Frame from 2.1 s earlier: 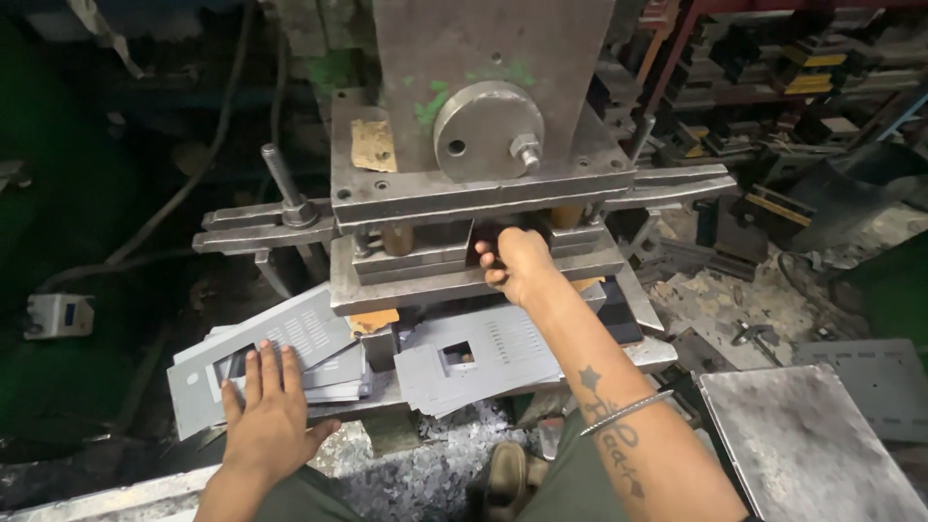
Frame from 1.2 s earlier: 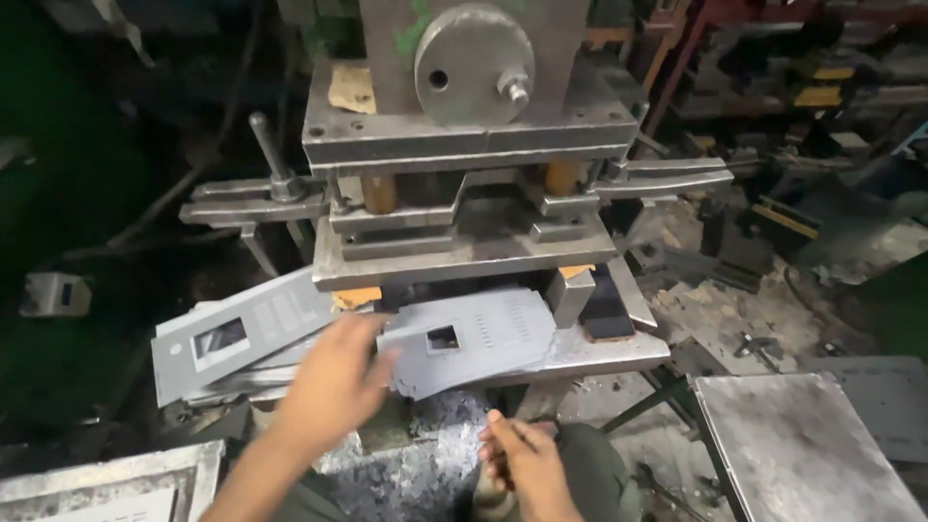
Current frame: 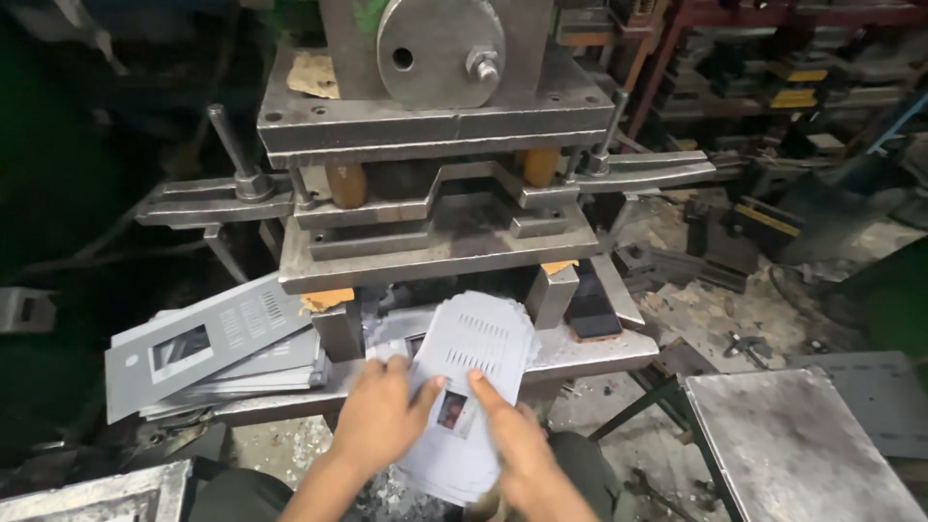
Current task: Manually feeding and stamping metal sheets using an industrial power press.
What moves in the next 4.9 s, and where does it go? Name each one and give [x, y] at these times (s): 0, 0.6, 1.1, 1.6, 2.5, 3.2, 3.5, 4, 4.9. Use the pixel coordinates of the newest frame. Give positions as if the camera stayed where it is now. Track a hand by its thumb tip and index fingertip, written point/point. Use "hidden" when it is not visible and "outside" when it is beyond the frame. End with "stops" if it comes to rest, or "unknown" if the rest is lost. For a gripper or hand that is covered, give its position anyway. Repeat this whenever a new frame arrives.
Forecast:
stack of stamped metal plates: [464, 389] [474, 389] [517, 301] [490, 269] [495, 275] [485, 269] [485, 275] [490, 264] [483, 263]
left hand: [437, 379]/[404, 367] [444, 402]/[450, 407] [460, 334]/[447, 294] [471, 314]/[451, 275] [489, 318]/[458, 278] [486, 298]/[463, 276] [478, 305]/[459, 278] [470, 306]/[448, 268] [474, 296]/[451, 268]
right hand: [477, 374]/[461, 381] [489, 390]/[491, 404] [504, 343]/[512, 314] [500, 311]/[505, 285] [519, 324]/[514, 300] [492, 304]/[494, 292] [491, 310]/[500, 286] [512, 300]/[510, 273] [490, 317]/[502, 284]

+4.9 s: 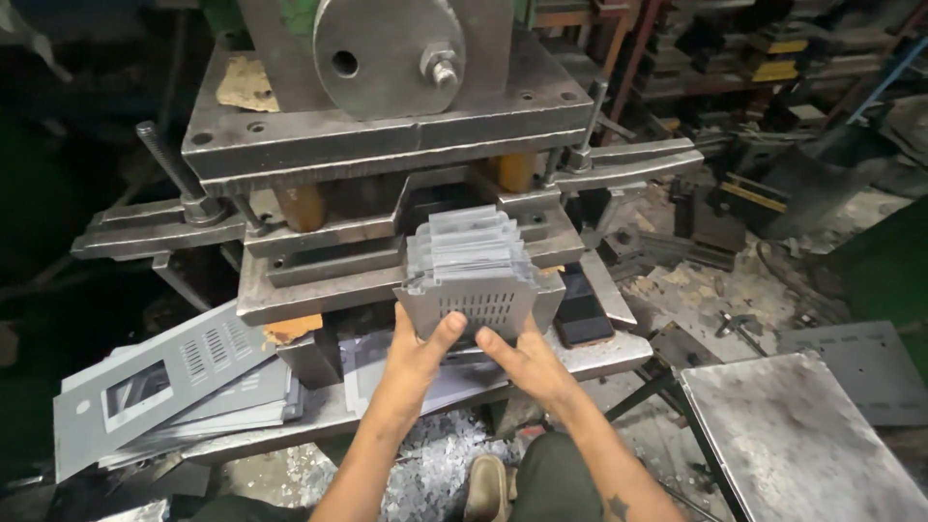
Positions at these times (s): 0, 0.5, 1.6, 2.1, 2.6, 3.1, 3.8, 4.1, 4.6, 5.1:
left hand: [458, 319]/[433, 286] [463, 316]/[444, 287] [475, 346]/[411, 301] [464, 351]/[427, 314] [444, 312]/[378, 265] [464, 306]/[398, 244] [479, 310]/[399, 243] [479, 311]/[404, 244] [463, 302]/[402, 245] [464, 306]/[437, 255]
right hand: [478, 338]/[489, 298] [471, 321]/[516, 256] [492, 358]/[530, 295] [496, 361]/[520, 320] [536, 306]/[554, 264] [491, 303]/[529, 229] [496, 310]/[533, 239] [514, 304]/[527, 257] [509, 296]/[536, 236] [504, 311]/[510, 254]

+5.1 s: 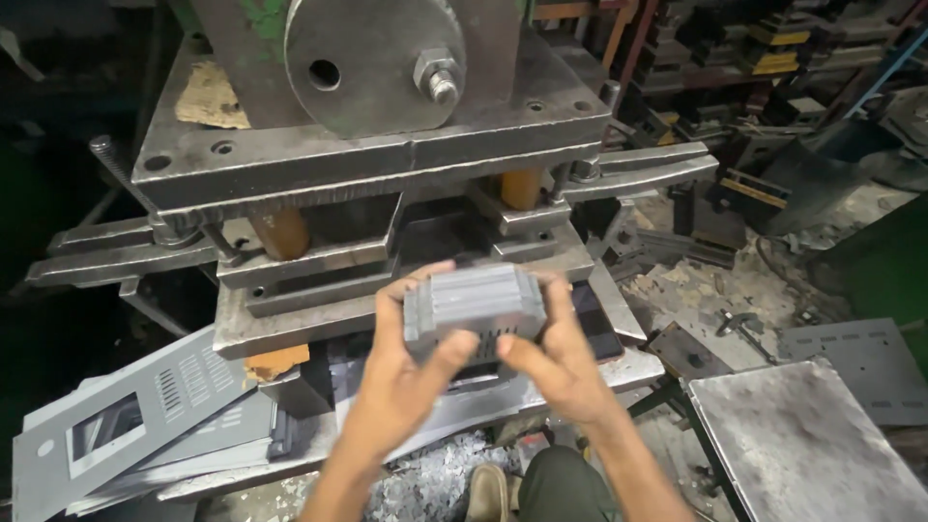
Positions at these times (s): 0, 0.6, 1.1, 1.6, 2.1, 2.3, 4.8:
stack of stamped metal plates: [474, 312] [480, 319] [478, 327] [475, 297] [468, 301] [468, 310] [810, 421]
left hand: [462, 336]/[431, 275] [475, 348]/[432, 289] [461, 367]/[431, 325] [459, 355]/[439, 320] [461, 354]/[435, 321] [471, 354]/[448, 321] unknown
right hand: [507, 339]/[512, 273] [492, 345]/[519, 292] [495, 366]/[498, 327] [507, 359]/[504, 315] [486, 355]/[492, 317] [478, 356]/[485, 324] [721, 440]/[712, 492]

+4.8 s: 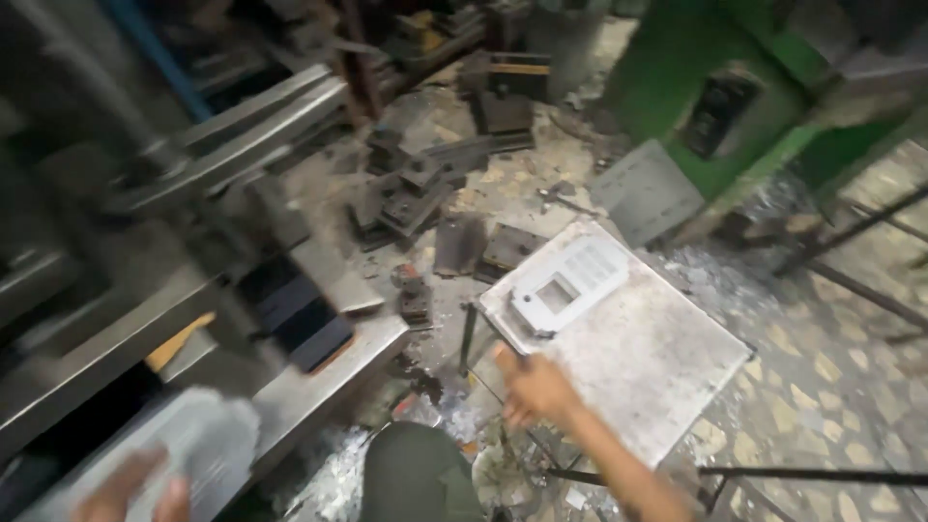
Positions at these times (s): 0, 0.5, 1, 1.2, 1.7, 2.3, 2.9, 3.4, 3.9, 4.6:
stack of stamped metal plates: hidden [190, 461] outside outside [73, 442] [55, 431] [105, 439] [291, 469] [486, 335] [560, 278]
right hand: [500, 346]/[511, 393] [268, 502]/outside [215, 512]/[233, 499] outside [92, 467]/[99, 423] [81, 448]/[112, 363] [126, 467]/[144, 430] [306, 473]/[316, 492] [504, 316]/[493, 347] [559, 299]/[586, 295]

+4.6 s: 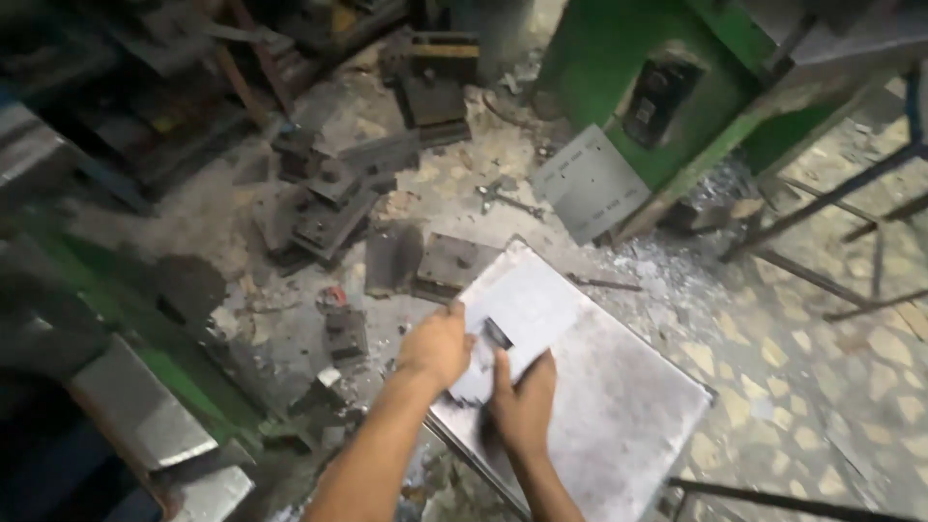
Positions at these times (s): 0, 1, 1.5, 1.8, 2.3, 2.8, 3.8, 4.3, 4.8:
left hand: [472, 333]/[455, 309] [457, 350]/[475, 346] [431, 408]/[442, 411] unknown
right hand: [505, 349]/[537, 337] [535, 268]/[560, 278] [535, 280]/[558, 272] [458, 434]/[465, 421] outside outside outside outside outside

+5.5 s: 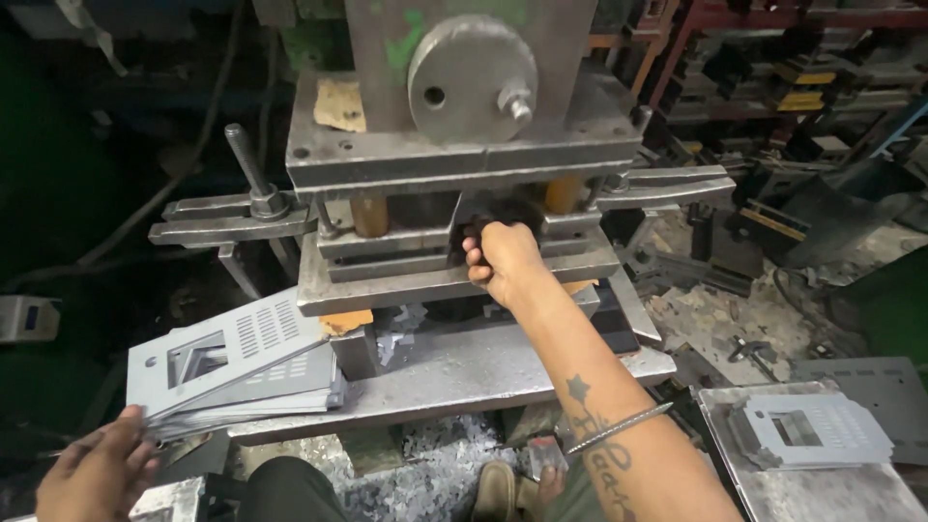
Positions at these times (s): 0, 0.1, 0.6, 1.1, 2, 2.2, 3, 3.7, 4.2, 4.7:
gray slotted metal plate: [486, 242] [486, 243] [486, 248] [470, 391] [455, 339] [476, 316] [483, 320] [467, 323] [454, 333] [459, 329]
right hand: [483, 239]/[473, 234] [484, 241]/[474, 236] [493, 243]/[486, 246] [496, 399]/[491, 407] [472, 339]/[463, 352] [480, 314]/[467, 327] [466, 315]/[454, 319] [456, 317]/[448, 321] [465, 337]/[457, 346] [478, 340]/[467, 349]

